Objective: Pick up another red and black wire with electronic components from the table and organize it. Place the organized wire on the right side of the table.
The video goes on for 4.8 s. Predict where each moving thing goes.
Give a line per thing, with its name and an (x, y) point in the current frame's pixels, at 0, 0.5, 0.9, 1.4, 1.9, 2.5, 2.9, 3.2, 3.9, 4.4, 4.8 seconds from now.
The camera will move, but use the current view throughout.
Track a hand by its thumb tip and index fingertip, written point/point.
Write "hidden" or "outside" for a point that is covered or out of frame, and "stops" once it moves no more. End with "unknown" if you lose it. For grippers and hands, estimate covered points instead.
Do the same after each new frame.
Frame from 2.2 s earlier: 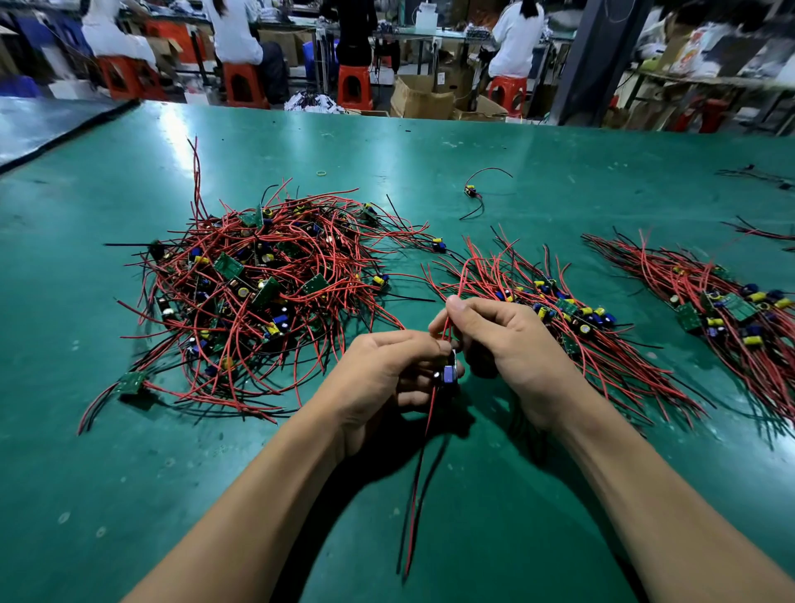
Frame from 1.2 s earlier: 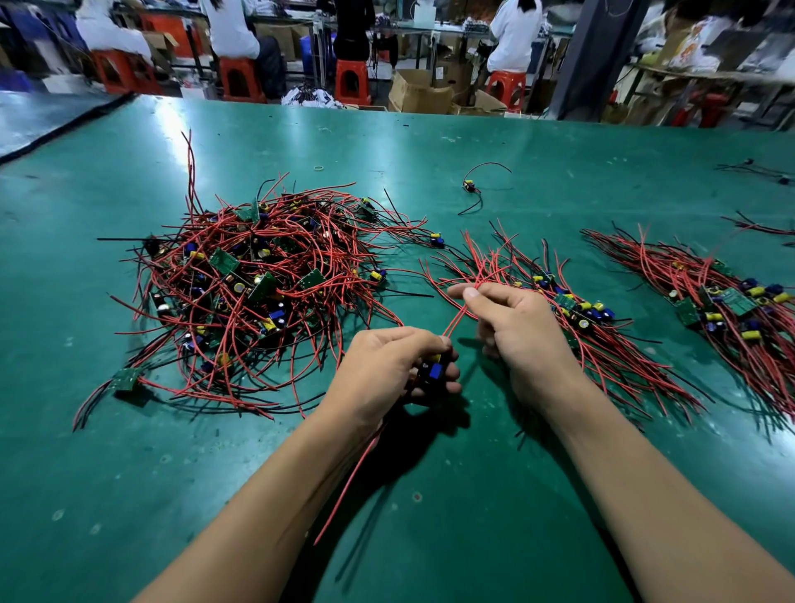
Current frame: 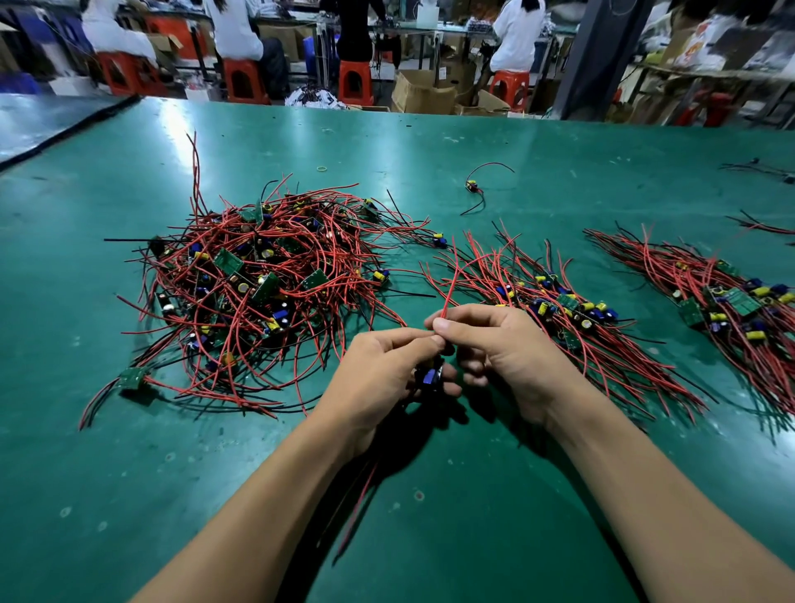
small circuit board with red and black wires: (430, 377) (436, 391) (431, 384) (438, 383) (435, 386) (433, 342) (500, 301) (475, 331) hidden hidden hidden
left hand: (440, 343)/(455, 350) (455, 359)/(467, 373) (452, 353)/(461, 366) (453, 355)/(462, 368) (451, 358)/(459, 372) (383, 282)/(426, 306) (389, 290)/(414, 304) (387, 294)/(372, 279) (391, 289)/(365, 251) (396, 295)/(355, 266) (390, 310)/(369, 286)
right hand: (432, 325)/(428, 327) (464, 293)/(483, 298) (497, 265)/(504, 273) (516, 258)/(514, 273) (515, 253)/(494, 268) (451, 287)/(449, 292) (475, 300)/(494, 270) (439, 319)/(445, 294) (424, 345)/(426, 333) (443, 333)/(447, 336) (426, 334)/(421, 325)

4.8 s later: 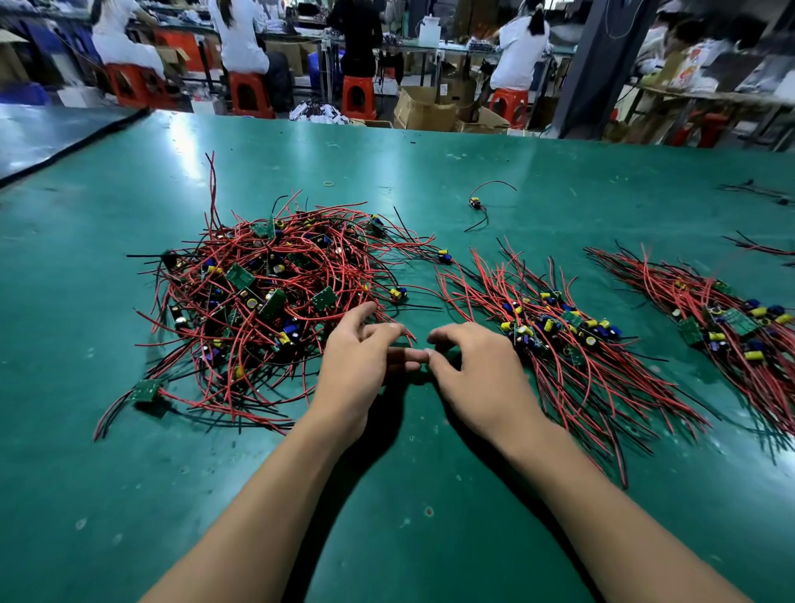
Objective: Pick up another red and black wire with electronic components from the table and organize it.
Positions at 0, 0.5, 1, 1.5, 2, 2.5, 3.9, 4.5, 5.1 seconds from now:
small circuit board with red and black wires: (397, 295) (396, 301) (395, 308) (437, 330) (436, 366) (447, 389) (440, 401) stops
left hand: (398, 326)/(377, 301) (389, 331)/(394, 327) (394, 321)/(424, 333) (432, 342)/(445, 324) (437, 341)/(429, 349) (449, 380)/(427, 359) (458, 385)/(462, 389) (458, 394)/(466, 397) (449, 383)/(457, 385)
right hand: (432, 350)/(428, 340) (382, 281)/(382, 281) (435, 313)/(429, 315) (455, 327)/(443, 328) unknown

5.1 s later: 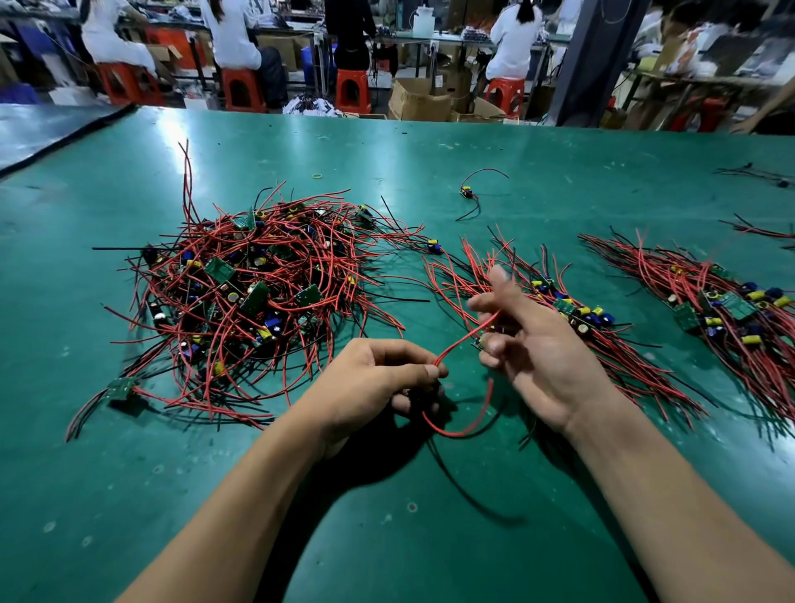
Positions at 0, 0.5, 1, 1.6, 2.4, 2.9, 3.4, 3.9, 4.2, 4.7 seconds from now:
small circuit board with red and black wires: (422, 398) (421, 397) (429, 402) (426, 395) (430, 335) (447, 367) (451, 366) (451, 382) (445, 383) (445, 390)
left hand: (435, 374)/(443, 375) (439, 374)/(447, 383) (443, 380)/(448, 392) (442, 370)/(446, 379) (414, 325)/(409, 323) (432, 332)/(422, 341) (444, 379)/(437, 353) (452, 362)/(452, 362) (445, 354)/(441, 365) (448, 363)/(446, 368)
right hand: (481, 290)/(463, 310) (446, 314)/(446, 329) (486, 285)/(499, 305) (506, 270)/(506, 299) (438, 320)/(438, 333) (433, 337)/(430, 339) (444, 315)/(441, 339) (435, 323)/(435, 344) (423, 331)/(426, 346) (453, 307)/(443, 325)

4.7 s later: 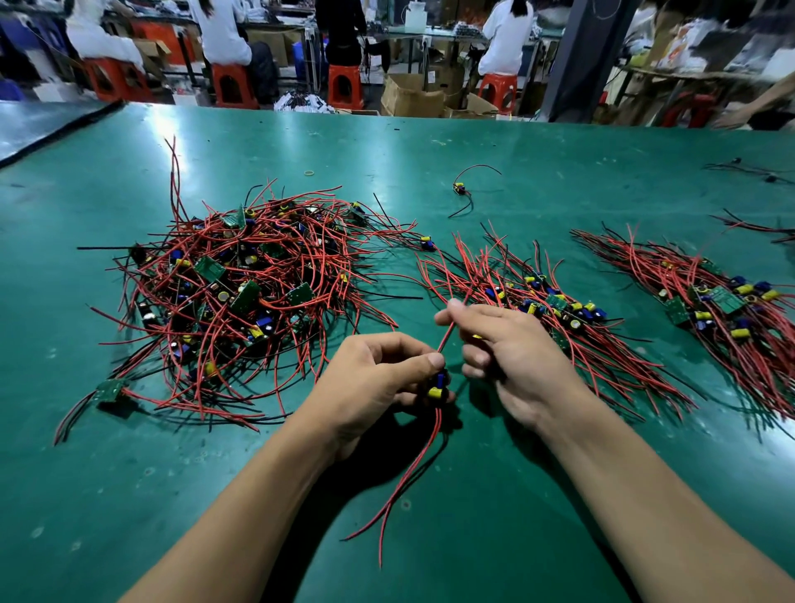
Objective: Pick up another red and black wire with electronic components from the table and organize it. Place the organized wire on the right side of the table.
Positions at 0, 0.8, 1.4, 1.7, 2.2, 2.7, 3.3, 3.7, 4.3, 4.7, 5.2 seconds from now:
small circuit board with red and black wires: (437, 387) (436, 398) (428, 392) (432, 399) (428, 386) (419, 335) hidden hidden hidden hidden hidden
small circuit board with red and black wires: (426, 242) (426, 242) (426, 242) (426, 242) (426, 242) (426, 242) (426, 242) (425, 242) (390, 183) (404, 311) (417, 333)
left hand: (440, 360)/(438, 365) (447, 377)/(441, 382) (437, 368)/(430, 374) (446, 378)/(437, 381) (437, 361)/(432, 366) (400, 312)/(430, 316) (402, 321)/(418, 324) (402, 322)/(421, 323) (400, 316)/(420, 322) (400, 296)/(436, 318) (415, 323)/(421, 327)
right hand: (445, 304)/(435, 322) (490, 279)/(490, 300) (449, 299)/(437, 316) (497, 271)/(480, 288) (509, 265)/(486, 283) (409, 344)/(418, 313) (434, 254)/(431, 249) (426, 252)/(434, 245) (380, 182)/(386, 194) (404, 332)/(405, 302) (418, 334)/(410, 317)

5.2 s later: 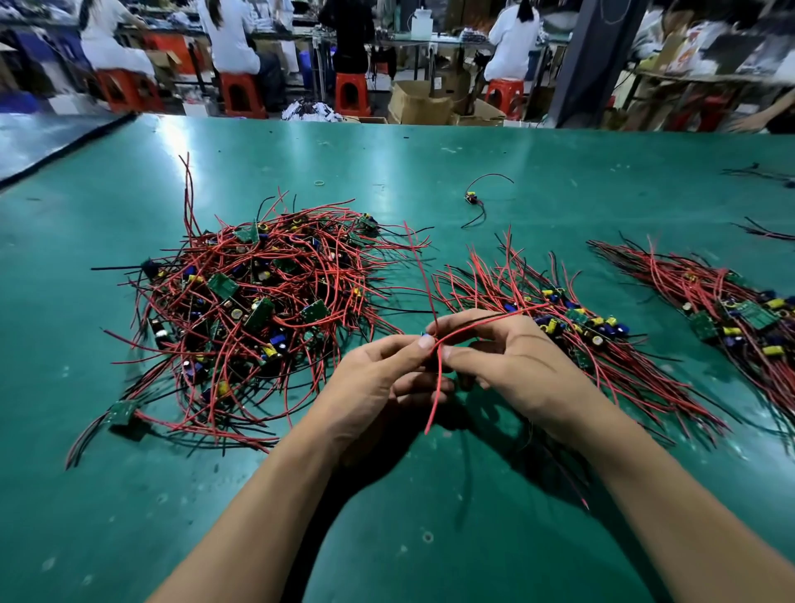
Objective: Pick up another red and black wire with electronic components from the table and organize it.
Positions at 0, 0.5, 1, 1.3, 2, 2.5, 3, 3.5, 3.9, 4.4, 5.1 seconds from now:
small circuit board with red and black wires: (437, 353) (436, 354) (441, 353) (453, 369) (447, 379) (437, 394) (435, 397) (439, 400) (434, 400) (431, 398) (436, 405)
left hand: (435, 344)/(440, 346) (438, 346)/(444, 355) (452, 363)/(452, 360) (452, 379)/(465, 363) (458, 366)/(468, 373) (454, 366)/(475, 378) (453, 364)/(468, 381) (455, 369)/(468, 386) (450, 370)/(463, 385) (448, 368)/(461, 381) (456, 377)/(468, 396)
right hand: (438, 354)/(429, 337) (439, 347)/(433, 340) (438, 338)/(438, 340) (444, 341)/(440, 342) (440, 337)/(448, 347) (433, 348)/(430, 354) (464, 311)/(466, 316) (508, 281)/(510, 298) (512, 281)/(517, 300) (514, 271)/(495, 292) (474, 304)/(487, 302)

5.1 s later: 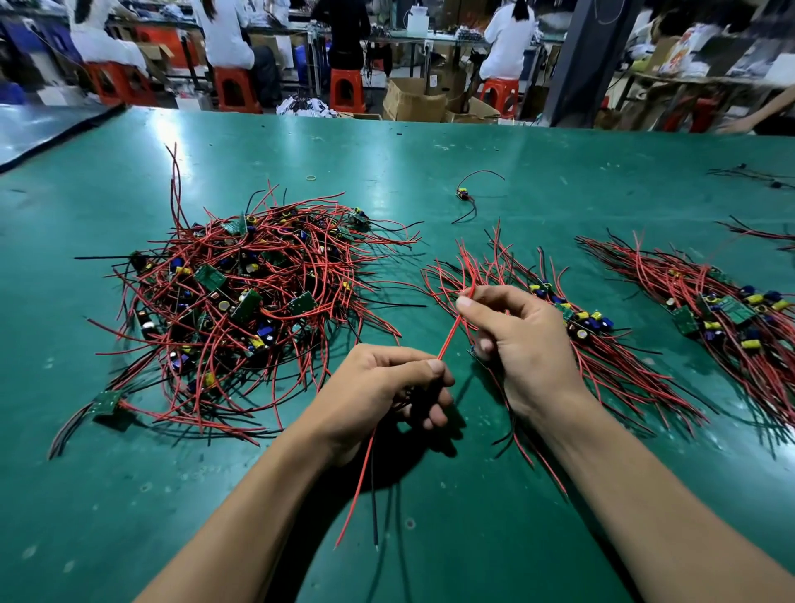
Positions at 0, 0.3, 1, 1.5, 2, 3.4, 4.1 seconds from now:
small circuit board with red and black wires: (420, 395) (423, 397) (391, 332) (427, 305) (425, 351) (428, 390) (428, 400)
left hand: (440, 368)/(451, 386) (444, 372)/(454, 390) (385, 304)/(401, 310) (416, 323)/(408, 296) (415, 320)/(432, 352) (439, 369)/(445, 375) (448, 380)/(448, 383)
right hand: (459, 297)/(472, 294) (487, 283)/(508, 291) (405, 367)/(428, 348) (435, 300)/(426, 327) (430, 337)/(431, 360) (424, 348)/(426, 343) (460, 295)/(486, 305)

